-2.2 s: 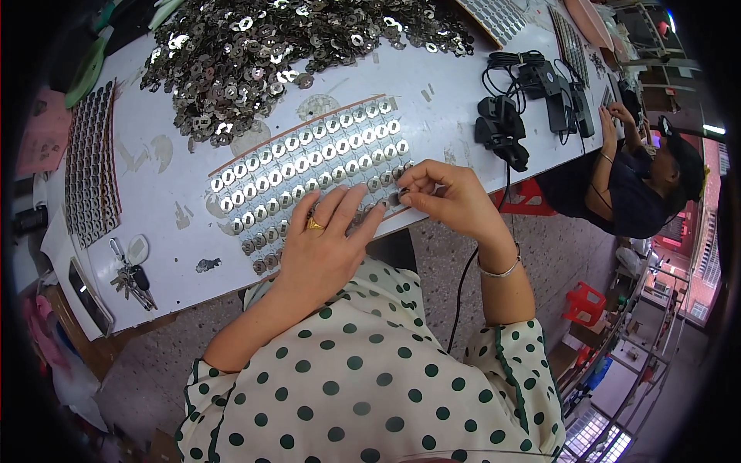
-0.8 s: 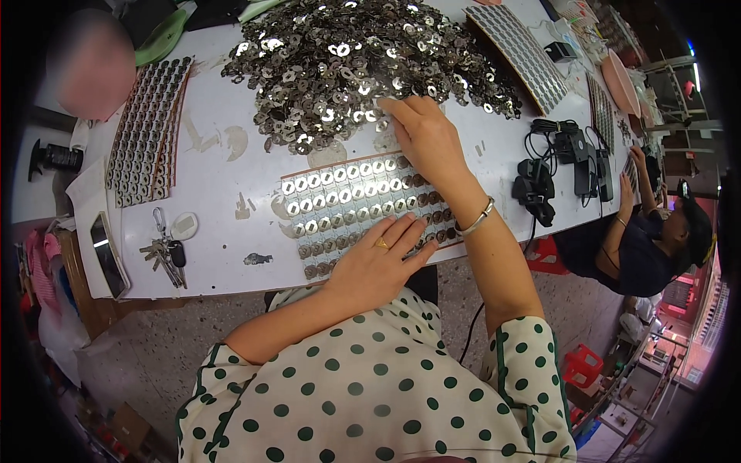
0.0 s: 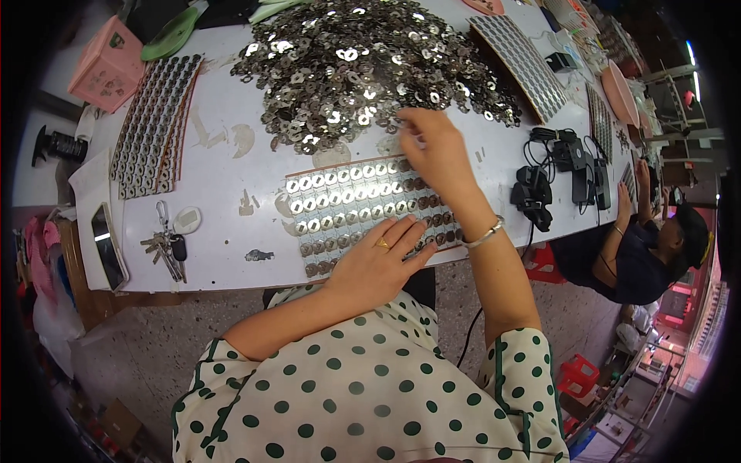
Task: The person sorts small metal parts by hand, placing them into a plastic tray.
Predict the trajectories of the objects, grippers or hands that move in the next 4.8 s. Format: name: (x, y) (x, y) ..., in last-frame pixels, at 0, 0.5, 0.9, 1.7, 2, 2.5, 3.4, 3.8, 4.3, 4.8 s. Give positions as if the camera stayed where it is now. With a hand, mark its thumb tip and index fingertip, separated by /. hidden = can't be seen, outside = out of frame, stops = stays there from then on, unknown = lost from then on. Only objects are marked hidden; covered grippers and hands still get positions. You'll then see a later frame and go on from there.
small metal disc: (402, 123) (433, 151) (453, 232) (449, 238) stops
small metal disc: hidden hidden hidden hidden hidden (413, 134) (408, 147) (408, 161) (467, 205) (448, 236)
left hand: (403, 269)/(430, 246) (402, 271)/(431, 248) (399, 270)/(426, 247) (393, 269)/(426, 250) (398, 271)/(428, 249) (401, 269)/(429, 247) (398, 155)/(401, 145) (394, 163)/(401, 155) (404, 210)/(411, 201) (410, 270)/(421, 265)
right hand: (406, 131)/(401, 116) (439, 147)/(431, 137) (455, 238)/(454, 231) (453, 232)/(454, 219) (402, 134)/(399, 119) (415, 140)/(410, 121) (420, 150)/(413, 137) (419, 160)/(415, 152) (466, 213)/(468, 199) (454, 242)/(454, 232)

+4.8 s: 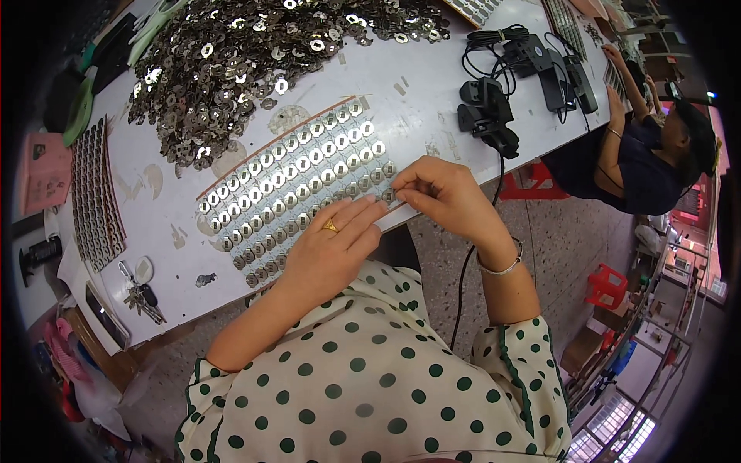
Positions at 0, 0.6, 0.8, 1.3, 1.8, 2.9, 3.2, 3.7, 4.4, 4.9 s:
card filled with shiny metal discs: (300, 188) (300, 188) (300, 188) (300, 194) (203, 175) (90, 195) (72, 217) stops
card with rows of brown round pads: hidden hidden hidden outside outside outside (403, 32) (355, 185) (327, 194) (327, 194)
small metal disc: hidden hidden hidden hidden hidden hidden (89, 286) (258, 200) (285, 222) (266, 212)
left hand: (361, 242)/(370, 234) (364, 242)/(373, 229) (350, 238)/(360, 228) (246, 264)/(246, 259) (160, 264)/(158, 256) (99, 266)/(99, 262) (95, 289)/(90, 286) (247, 211)/(241, 195) (282, 251)/(284, 231) (265, 229)/(257, 221)
right hand: (403, 196)/(398, 184) (404, 200)/(405, 185) (415, 195)/(413, 172) (404, 206)/(408, 180) (336, 151)/(334, 108) (450, 5)/outside (517, 21)/(510, 12) (427, 216)/(419, 212) (302, 227)/(288, 215) (271, 213)/(263, 196)

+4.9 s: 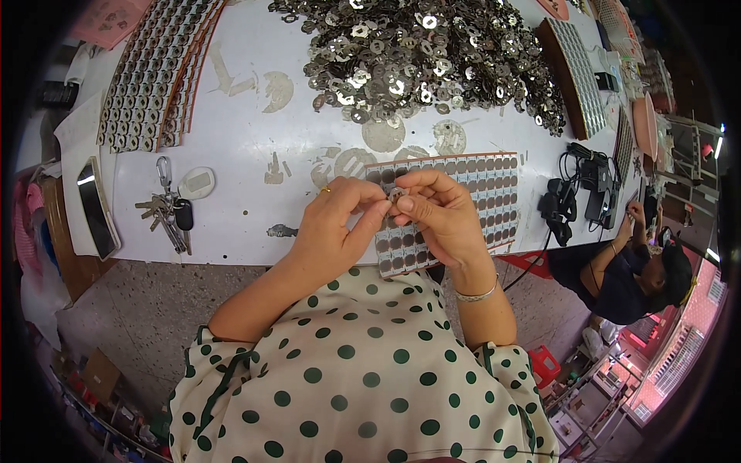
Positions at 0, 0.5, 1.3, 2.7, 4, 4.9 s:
small metal disc: (394, 199) (377, 178) (372, 180) hidden hidden hidden
small metal disc: hidden hidden hidden (385, 130) (396, 181) (392, 178)
left hand: (382, 212)/(378, 201) (381, 245)/(384, 215) (381, 247)/(382, 218) (389, 245)/(388, 219) (386, 245)/(385, 216) (393, 251)/(383, 221)
right hand: (401, 203)/(397, 183) (384, 185)/(387, 169) (379, 188)/(382, 176) (396, 139)/(392, 124) (402, 187)/(403, 178) (413, 148)/(412, 136)

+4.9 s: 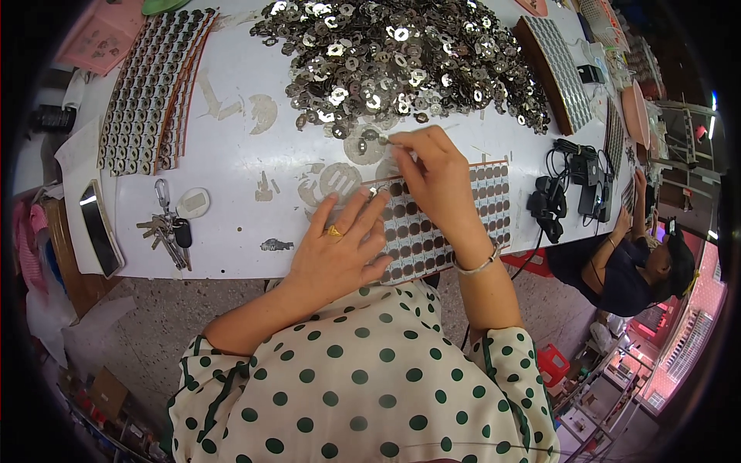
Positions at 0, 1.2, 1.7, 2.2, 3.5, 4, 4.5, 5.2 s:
small metal disc: (383, 140) (395, 163) (403, 180) (385, 180) stops
small metal disc: hidden hidden hidden hidden (407, 157) (403, 181) (400, 182) hidden
left hand: (383, 259)/(371, 231) (383, 234)/(380, 214) (381, 237)/(377, 216) (380, 240)/(377, 216) (381, 240)/(376, 219) (379, 238)/(382, 222) (381, 238)/(391, 212) (383, 241)/(391, 216)
right hand: (394, 158)/(392, 147) (400, 169)/(396, 149) (405, 186)/(401, 163) (396, 189)/(390, 170) (412, 157)/(407, 143) (410, 188)/(409, 177) (407, 189)/(407, 177) (377, 163)/(378, 145)

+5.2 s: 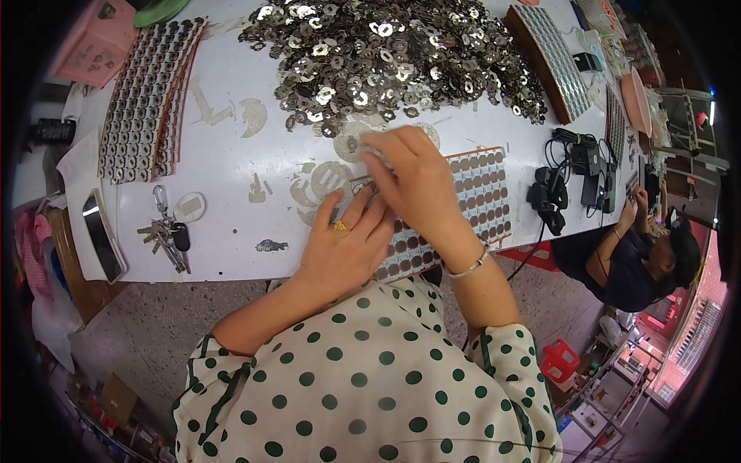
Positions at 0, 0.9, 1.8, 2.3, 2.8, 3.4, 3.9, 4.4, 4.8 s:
small metal disc: (364, 141) (404, 166) (405, 176) (408, 177) hidden hidden hidden (407, 175) (407, 175)
small metal disc: (352, 144) (352, 144) (352, 144) (352, 144) (357, 133) (400, 177) (427, 175) stops
left hand: (380, 239)/(387, 213) (380, 237)/(385, 212) (389, 235)/(386, 220) (390, 236)/(387, 223) (392, 237)/(390, 221) (387, 205)/(382, 175) (404, 215)/(405, 187) (407, 231)/(408, 200) (407, 231)/(409, 201)
right hand: (369, 160)/(369, 143) (404, 178)/(406, 155) (411, 184)/(408, 174) (410, 186)/(415, 174) (373, 155)/(366, 134) (407, 178)/(403, 163) (427, 177)/(427, 164) (425, 183)/(423, 173) (422, 181)/(424, 167)

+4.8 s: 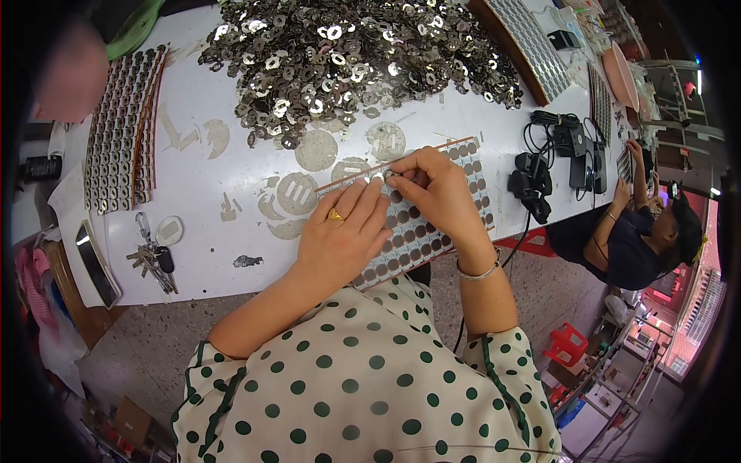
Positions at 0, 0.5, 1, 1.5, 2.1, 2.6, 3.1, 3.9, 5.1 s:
small metal disc: hidden (339, 128) (404, 154) (399, 168) (395, 171) (395, 173) (396, 172) (401, 174) (406, 168)
right hand: (394, 181)/(394, 166) (357, 150)/(350, 130) (408, 154)/(400, 140) (406, 175)/(405, 162) (401, 177)/(405, 162) (398, 183)/(404, 172) (401, 179)/(406, 169) (406, 183)/(409, 172) (412, 192)/(415, 189)

